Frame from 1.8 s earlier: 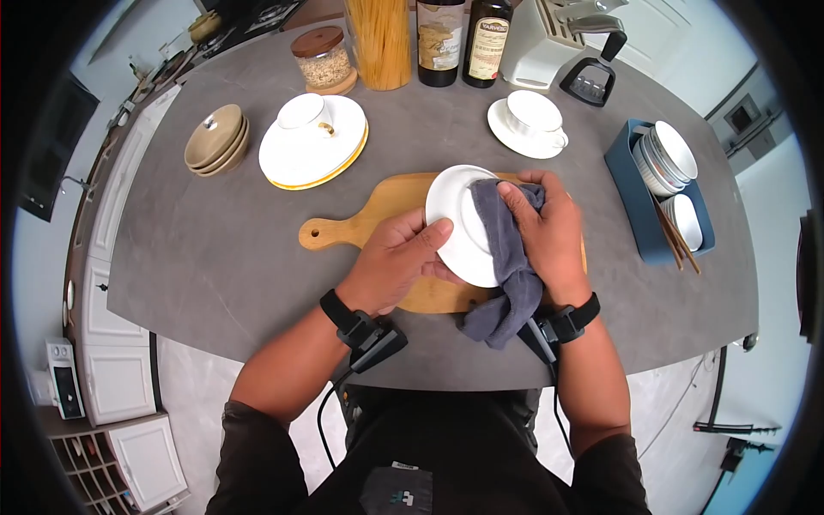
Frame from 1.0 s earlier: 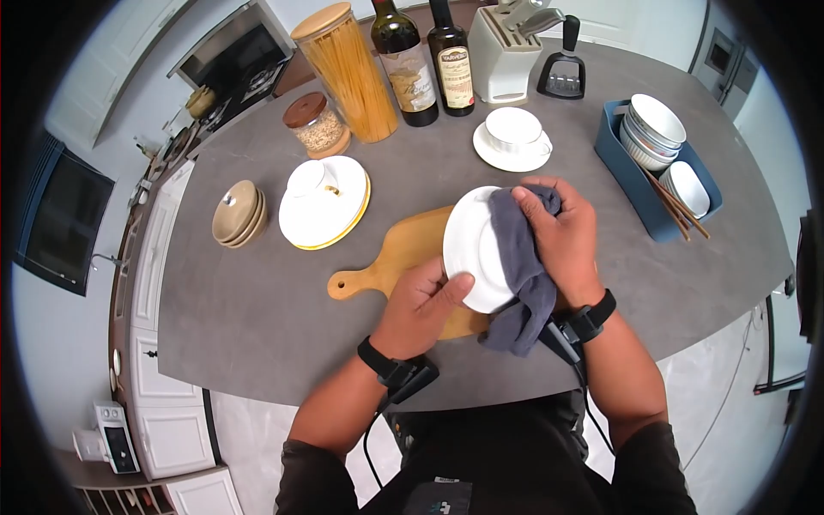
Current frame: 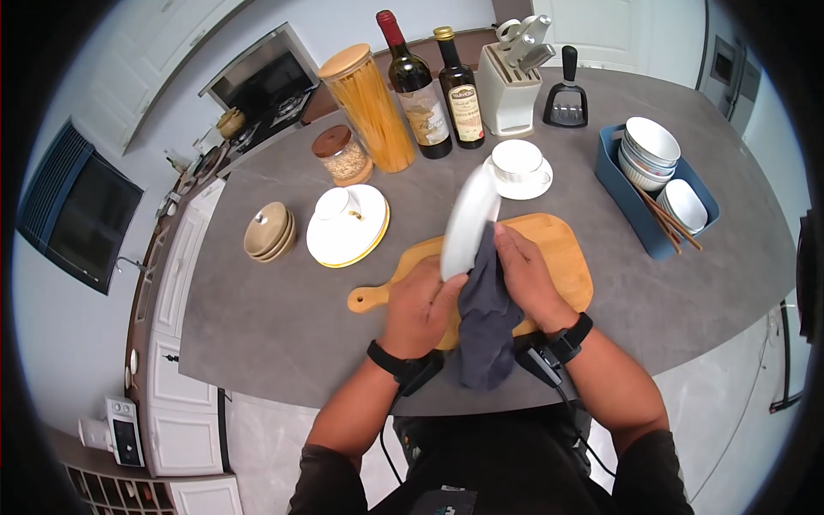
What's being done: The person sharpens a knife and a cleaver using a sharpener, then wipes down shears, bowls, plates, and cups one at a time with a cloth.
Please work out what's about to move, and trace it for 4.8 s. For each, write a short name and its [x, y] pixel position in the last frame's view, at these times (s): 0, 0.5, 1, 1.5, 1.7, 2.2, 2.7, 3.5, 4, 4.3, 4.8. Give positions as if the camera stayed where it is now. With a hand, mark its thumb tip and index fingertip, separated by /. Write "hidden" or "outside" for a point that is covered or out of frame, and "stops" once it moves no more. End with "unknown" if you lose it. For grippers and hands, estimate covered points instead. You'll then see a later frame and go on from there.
white saucer: [470, 225] [478, 239] [459, 257] [471, 270] [459, 266] [468, 272] [445, 252] [424, 226] [428, 206] [441, 194] [437, 193]
dark gray cloth: [487, 313] [480, 329] [509, 309] [455, 254] [470, 256] [486, 242] [466, 270] [509, 267] stops
left hand: [459, 278]/[460, 267] [462, 287]/[468, 265] [417, 251]/[444, 258] [430, 257]/[460, 273] [416, 253]/[447, 269] [432, 259]/[460, 277] [398, 252]/[434, 260] [390, 227]/[404, 244] [410, 214]/[416, 226] [419, 210]/[425, 219] [389, 214]/[394, 216]
right hand: [495, 230]/[482, 237] [504, 234]/[488, 234] [528, 202]/[511, 213] [467, 264]/[471, 214] [494, 222]/[521, 191] [489, 240]/[505, 207] [463, 299]/[446, 278] [495, 282]/[502, 264] stops

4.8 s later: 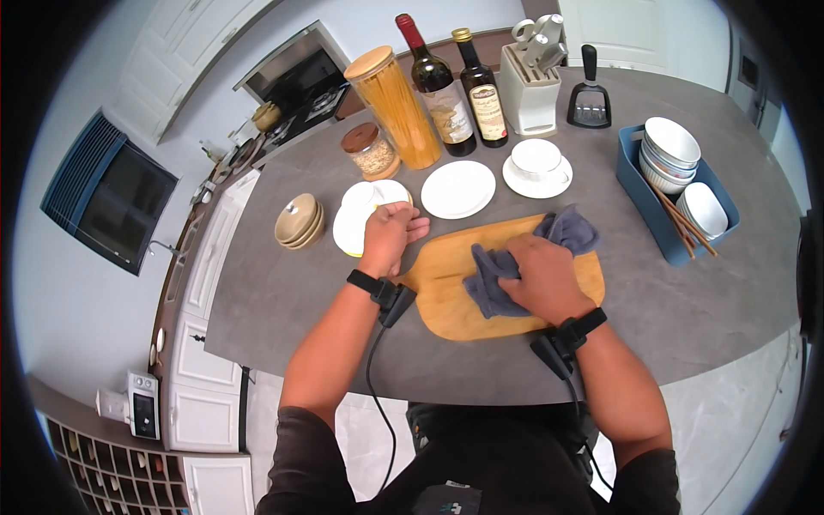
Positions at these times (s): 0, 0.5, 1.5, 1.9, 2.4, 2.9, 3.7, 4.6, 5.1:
dark gray cloth: [521, 260] [519, 261] [518, 260] [518, 261] [519, 259] [518, 263] [490, 261] [469, 275] [458, 254]
white cup with gold handle: [360, 198] [360, 198] [385, 197] [425, 182] [453, 178] stops
white fluted teacup: [536, 161] [536, 161] [536, 161] [536, 161] [536, 161] [536, 161] [537, 162] [495, 230] [494, 259]
left hand: [408, 208]/[414, 210] [379, 212]/[388, 210] [380, 207]/[388, 214] [418, 192]/[423, 202] [451, 196]/[452, 206] [453, 222]/[455, 228] [458, 254]/[453, 244] [434, 244]/[439, 245] [435, 250]/[439, 230]
right hand: [506, 278]/[513, 258] [504, 279]/[512, 260] [504, 278]/[513, 260] [505, 276]/[513, 258] [504, 277]/[512, 258] [506, 275]/[512, 254] [562, 178]/[574, 172] [533, 226]/[535, 251] [521, 272]/[532, 277]

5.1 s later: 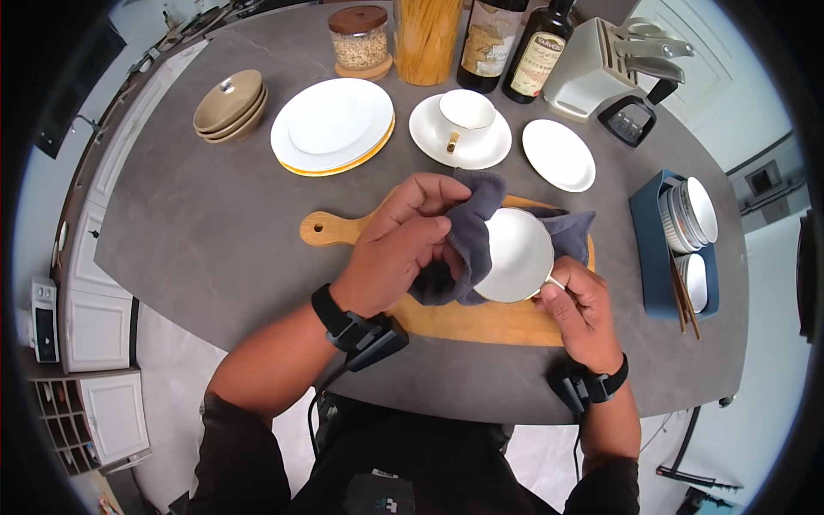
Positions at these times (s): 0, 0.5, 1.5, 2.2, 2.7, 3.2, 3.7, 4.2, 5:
dark gray cloth: [474, 238] [481, 235] [490, 255] [493, 278] [491, 284] [503, 277] [471, 234] [469, 230] [480, 243]
white fluted teacup: [509, 255] [493, 272] [486, 292] [493, 313] [502, 317] [519, 314] [485, 266] [489, 261] [500, 285]
left hand: [440, 219]/[456, 190] [459, 272]/[468, 227] [467, 268]/[482, 246] [490, 284]/[497, 265] [496, 285]/[508, 273] [511, 294]/[522, 273] [461, 242]/[476, 214] [465, 237]/[473, 213] [491, 263]/[495, 244]
right hand: [541, 290]/[548, 298] [509, 321]/[525, 312] [500, 359]/[533, 324] [550, 310]/[547, 302] [549, 255]/[526, 293] [557, 305]/[574, 308] [521, 296]/[540, 285] [530, 287]/[539, 272] [542, 276]/[537, 257]

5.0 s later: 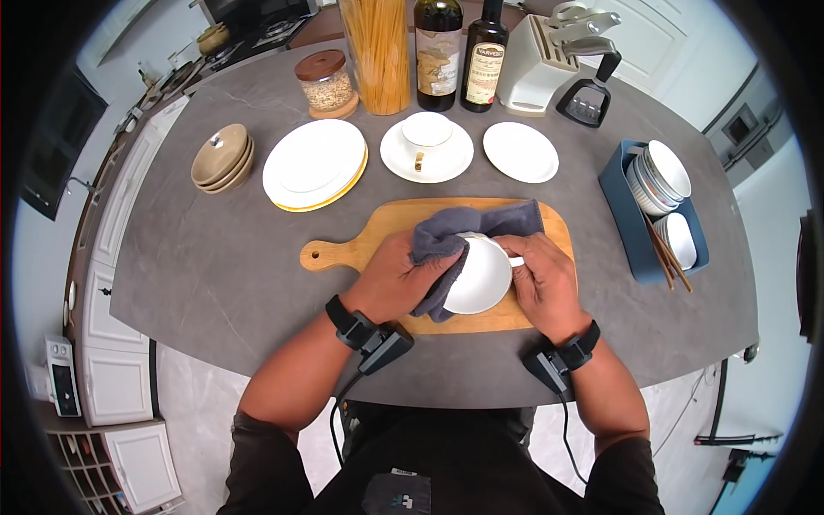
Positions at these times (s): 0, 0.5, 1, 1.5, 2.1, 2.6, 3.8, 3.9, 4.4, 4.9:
dark gray cloth: [448, 239] [448, 240] [451, 248] [458, 255] [469, 263] [480, 267] [462, 246] stops
white fluted teacup: [474, 273] [473, 275] [470, 278] [477, 276] [508, 252] [516, 256] [493, 274] [494, 273] [487, 275] [488, 279]
left hand: [459, 254]/[463, 239] [455, 257]/[462, 236] [450, 262]/[463, 238] [454, 265]/[464, 245] [466, 279]/[479, 246] [497, 294]/[486, 272] [470, 271]/[464, 263] [471, 276]/[462, 263] [475, 277]/[457, 279] [477, 277]/[465, 279]
right hand: [511, 259]/[501, 242] [516, 272]/[505, 240] [474, 330]/[489, 234] [465, 327]/[492, 238] [518, 246]/[526, 221] [511, 258]/[526, 232] [519, 251]/[508, 277] [534, 238]/[518, 274] [495, 277]/[500, 285] [523, 253]/[507, 285]

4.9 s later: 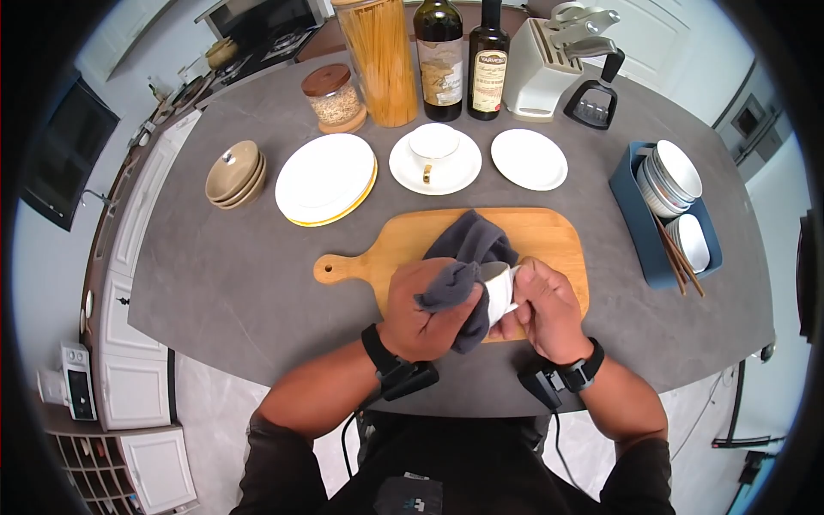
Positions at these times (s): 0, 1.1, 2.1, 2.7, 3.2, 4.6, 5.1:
dark gray cloth: [463, 265] [426, 252] [439, 256] [430, 256] [421, 264] [456, 273] [441, 269]
white fluted teacup: [493, 292] [468, 264] [476, 258] [475, 253] [469, 256] [500, 249] [487, 268]
left hand: [481, 291]/[470, 293] [432, 232]/[459, 233] [460, 244]/[469, 233] [447, 264]/[458, 227] [412, 211]/[441, 220] [487, 284]/[487, 257] [458, 239]/[473, 240]
right hand: [528, 264]/[513, 297] [469, 316]/[495, 307] [474, 319]/[491, 303] [520, 263]/[497, 298] [486, 289]/[474, 279] [518, 268]/[489, 248] [511, 274]/[481, 254]

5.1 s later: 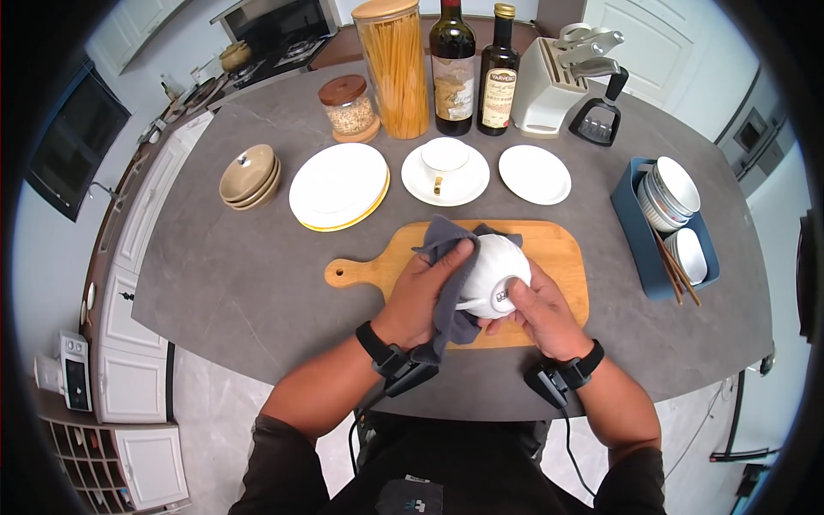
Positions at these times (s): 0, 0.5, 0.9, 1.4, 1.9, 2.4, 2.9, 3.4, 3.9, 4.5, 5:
dark gray cloth: [451, 274] [462, 266] [469, 277] [472, 281] [449, 265] [457, 273] [471, 289] [469, 281] [467, 284] [474, 278] [478, 277]
white fluted teacup: [493, 274] [510, 260] [520, 261] [524, 262] [506, 266] [507, 280] [519, 280] [524, 273] [499, 271] stops
left hand: [468, 246]/[481, 248] [489, 272]/[488, 244] [490, 283]/[491, 269] [481, 286]/[481, 262] [459, 264]/[459, 238] [469, 266]/[477, 246] [494, 303]/[498, 243] [493, 288]/[495, 236] [502, 313]/[488, 222] [502, 314]/[473, 216] [496, 305]/[466, 214]
right hand: [516, 280]/[488, 262] [532, 263]/[506, 257] [539, 270]/[522, 252] [547, 250]/[524, 254] [501, 296]/[503, 254] [480, 312]/[509, 261] [496, 309]/[531, 244] [526, 313]/[537, 231] [491, 330]/[526, 236] [500, 319]/[532, 232] [504, 320]/[520, 238]

